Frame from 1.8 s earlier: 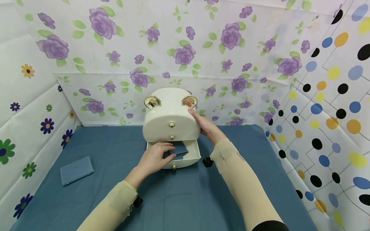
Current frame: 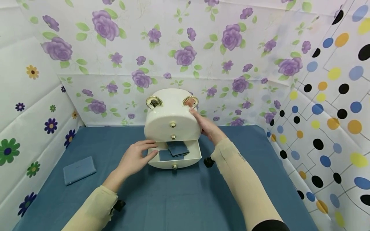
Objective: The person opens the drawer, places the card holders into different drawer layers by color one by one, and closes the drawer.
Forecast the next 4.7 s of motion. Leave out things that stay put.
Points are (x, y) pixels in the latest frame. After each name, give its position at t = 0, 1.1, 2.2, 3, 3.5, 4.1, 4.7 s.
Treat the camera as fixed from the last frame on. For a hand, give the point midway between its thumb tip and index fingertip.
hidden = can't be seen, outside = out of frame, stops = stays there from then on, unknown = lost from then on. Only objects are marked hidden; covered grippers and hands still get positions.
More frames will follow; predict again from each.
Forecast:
left hand: (157, 149) (131, 152) (96, 163) (86, 169) stops

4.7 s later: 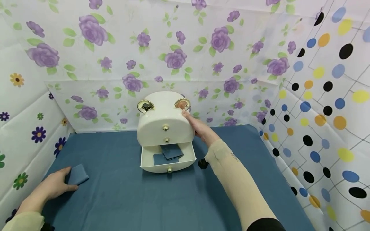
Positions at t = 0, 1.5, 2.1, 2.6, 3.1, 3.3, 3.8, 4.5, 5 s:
blue card holder: (73, 177) (76, 175) (84, 167) (93, 162) (108, 157) (116, 156) (133, 153) (155, 155) (158, 155)
left hand: (77, 176) (79, 172) (87, 165) (98, 161) (112, 157) (119, 154) (136, 152) (157, 154) (160, 154)

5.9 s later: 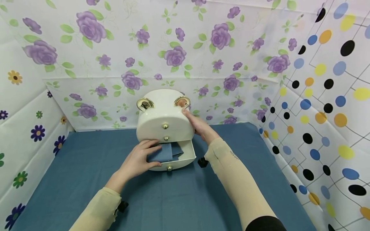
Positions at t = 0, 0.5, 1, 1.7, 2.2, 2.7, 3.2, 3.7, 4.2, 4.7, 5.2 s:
white drawer with gold knob: (168, 157) (168, 157) (168, 157) (168, 157) (168, 157) (168, 156) (168, 155) (167, 153) (167, 151) (167, 151) (166, 148)
left hand: (161, 154) (161, 155) (161, 155) (170, 170) (171, 173) (171, 167) (171, 164) (169, 160) (170, 158) (171, 156) (169, 153)

